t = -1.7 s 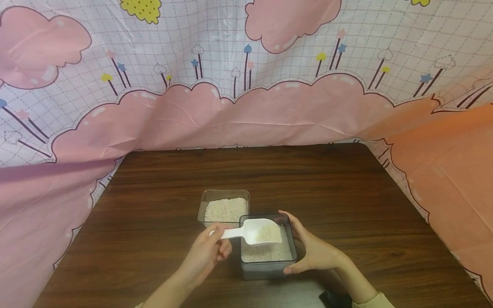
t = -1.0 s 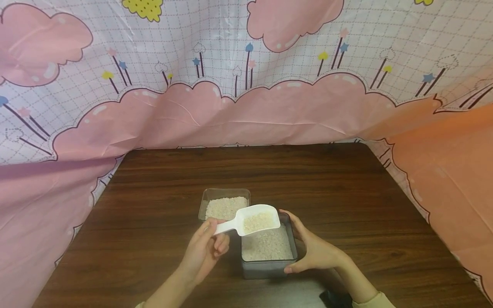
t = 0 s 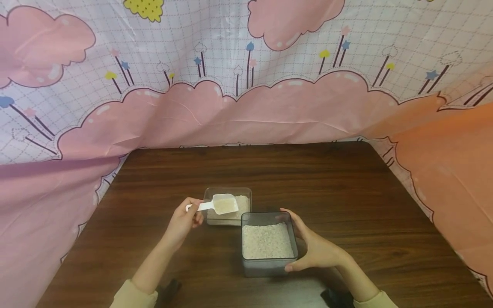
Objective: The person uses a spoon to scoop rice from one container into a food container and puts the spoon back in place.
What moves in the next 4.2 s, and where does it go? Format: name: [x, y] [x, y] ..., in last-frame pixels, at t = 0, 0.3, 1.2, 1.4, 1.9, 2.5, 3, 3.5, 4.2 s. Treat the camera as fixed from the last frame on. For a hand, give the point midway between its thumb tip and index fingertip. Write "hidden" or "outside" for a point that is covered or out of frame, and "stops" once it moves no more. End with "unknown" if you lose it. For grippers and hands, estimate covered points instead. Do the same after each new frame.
white plastic scoop: [221, 204] [219, 205] [227, 199] [242, 208] [257, 226] [252, 236] [258, 236] [260, 235] [247, 219]
left hand: [206, 202] [208, 202] [221, 205] [232, 213] [251, 231] [252, 230] [247, 224] [239, 226] [220, 217]

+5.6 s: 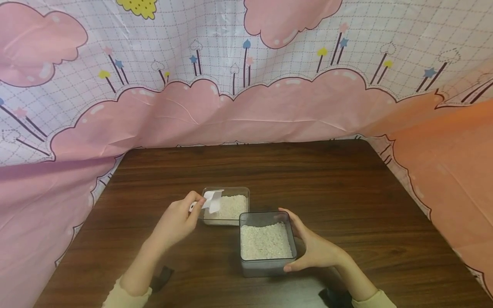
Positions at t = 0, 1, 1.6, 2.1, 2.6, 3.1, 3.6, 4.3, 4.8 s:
white plastic scoop: [211, 201] [242, 207] [256, 225] [254, 234] [257, 235] [261, 230] [257, 227] [231, 200] [218, 194]
left hand: [208, 202] [230, 214] [249, 227] [252, 230] [247, 222] [243, 219] [233, 219] [204, 201] [198, 192]

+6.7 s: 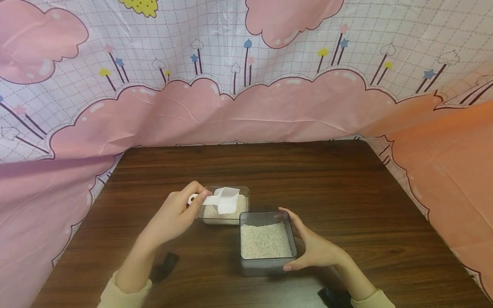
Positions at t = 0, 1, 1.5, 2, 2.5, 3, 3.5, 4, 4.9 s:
white plastic scoop: [223, 200] [252, 237] [252, 234] [254, 233] [260, 234] [259, 229] [252, 221] [246, 216] [211, 202]
left hand: [213, 197] [253, 228] [249, 221] [248, 222] [244, 223] [238, 222] [228, 221] [220, 217] [196, 198]

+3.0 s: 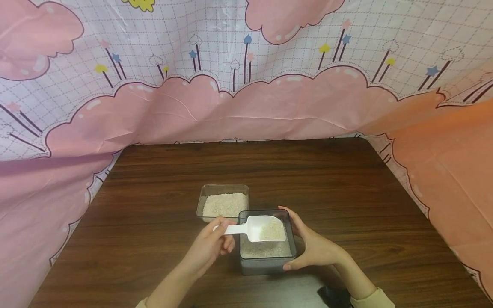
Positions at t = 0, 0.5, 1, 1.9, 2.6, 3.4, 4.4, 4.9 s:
white plastic scoop: [259, 228] [252, 221] [246, 215] [210, 201] [203, 197] [235, 200] [253, 231] [252, 234]
left hand: [237, 222] [227, 221] [219, 216] [195, 197] [201, 190] [221, 197] [251, 228] [249, 226]

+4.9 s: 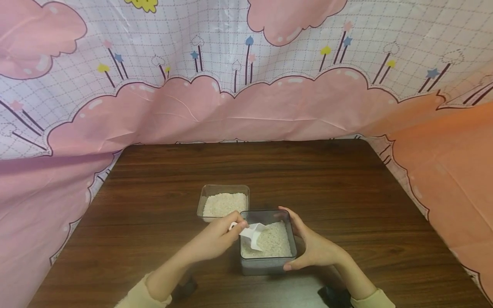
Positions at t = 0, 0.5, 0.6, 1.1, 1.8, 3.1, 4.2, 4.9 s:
white plastic scoop: [253, 234] [257, 234] [259, 236] [263, 236] [255, 224] [212, 192] [211, 197] [240, 200]
left hand: [249, 226] [248, 226] [247, 225] [245, 224] [230, 219] [191, 196] [204, 187] [222, 191]

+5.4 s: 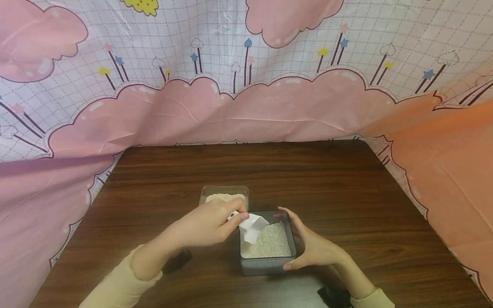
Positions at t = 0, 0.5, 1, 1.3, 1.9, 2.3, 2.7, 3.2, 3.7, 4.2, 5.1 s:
white plastic scoop: [251, 227] [252, 235] [251, 234] [254, 235] [263, 232] [259, 230] [257, 228] [246, 214] [222, 191] [220, 193] [225, 199]
left hand: [248, 218] [254, 226] [251, 222] [250, 222] [243, 222] [236, 226] [232, 226] [219, 216] [197, 197] [200, 193] [214, 190]

